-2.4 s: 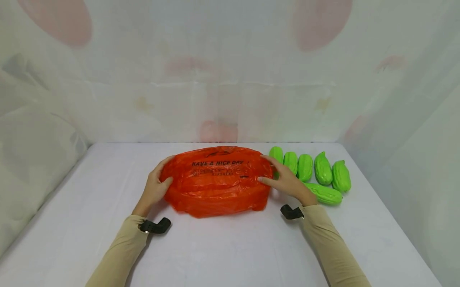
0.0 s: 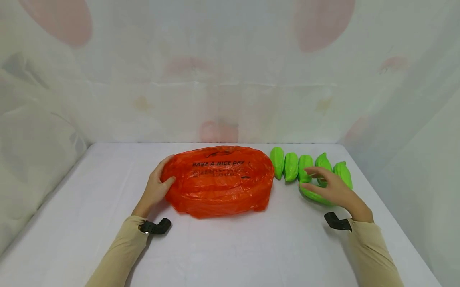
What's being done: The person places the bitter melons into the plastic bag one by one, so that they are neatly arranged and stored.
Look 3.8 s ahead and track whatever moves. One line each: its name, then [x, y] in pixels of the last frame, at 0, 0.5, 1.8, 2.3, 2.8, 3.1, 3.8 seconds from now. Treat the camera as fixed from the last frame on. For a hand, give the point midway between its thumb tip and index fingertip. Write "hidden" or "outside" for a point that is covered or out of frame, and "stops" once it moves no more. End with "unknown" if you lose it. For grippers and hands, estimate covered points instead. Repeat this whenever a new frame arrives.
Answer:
green bitter melon: [321, 194] [321, 194] [318, 194] [316, 192] [313, 189] [307, 186] [299, 179]
right hand: [301, 179] [307, 185] [304, 194] [302, 190] [301, 186] [296, 182] [288, 176]

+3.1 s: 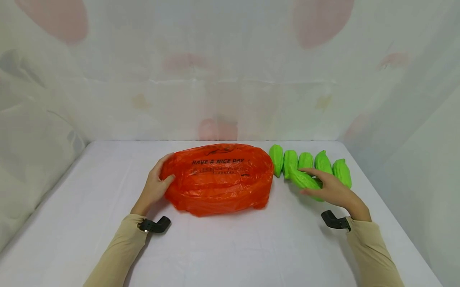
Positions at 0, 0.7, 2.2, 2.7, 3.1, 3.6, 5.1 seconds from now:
green bitter melon: [307, 183] [298, 176] [256, 160] [241, 163] [230, 166] [219, 168] [202, 176]
right hand: [296, 180] [288, 174] [245, 158] [230, 160] [219, 163] [209, 166] [193, 172]

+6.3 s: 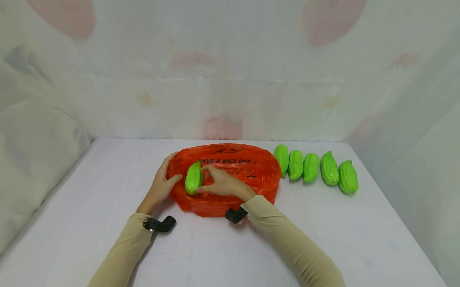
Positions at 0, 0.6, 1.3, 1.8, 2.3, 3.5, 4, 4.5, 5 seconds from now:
right hand: [193, 180] [192, 180] [201, 174] [219, 165] [237, 154] [268, 143] [275, 146] [276, 151] [275, 154]

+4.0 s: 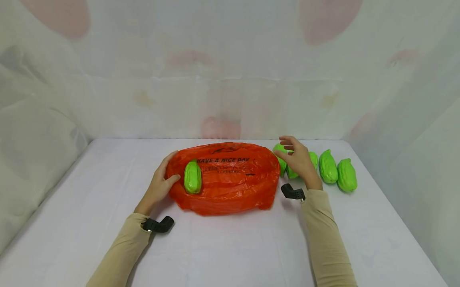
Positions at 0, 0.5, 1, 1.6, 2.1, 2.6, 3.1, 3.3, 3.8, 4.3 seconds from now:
green bitter melon: [280, 159] [280, 159] [280, 158] [279, 157] [279, 155] [280, 154] [279, 154] [279, 153] [283, 148] [285, 145]
right hand: [273, 145] [275, 150] [273, 153] [274, 155] [274, 154] [274, 154] [273, 154] [274, 152] [280, 148] [282, 145]

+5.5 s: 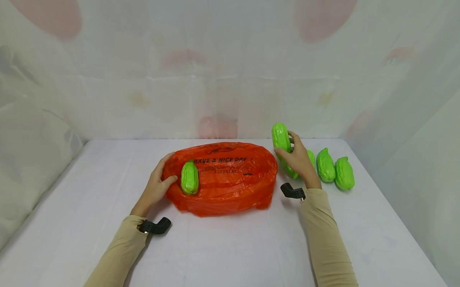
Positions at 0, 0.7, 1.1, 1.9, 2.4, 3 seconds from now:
green bitter melon: [282, 141] [276, 136] [271, 135] [257, 140] [246, 145] [238, 151]
right hand: [277, 138] [271, 135] [266, 135] [252, 139] [241, 145] [233, 151]

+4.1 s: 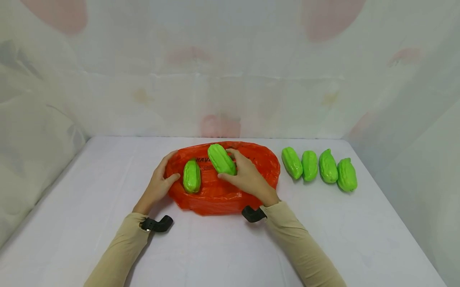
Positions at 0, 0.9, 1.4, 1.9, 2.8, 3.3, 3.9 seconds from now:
green bitter melon: [222, 162] [213, 167] [211, 170] [208, 174] stops
right hand: [217, 163] [207, 166] [205, 168] [204, 172] [206, 174] [212, 167] [225, 157]

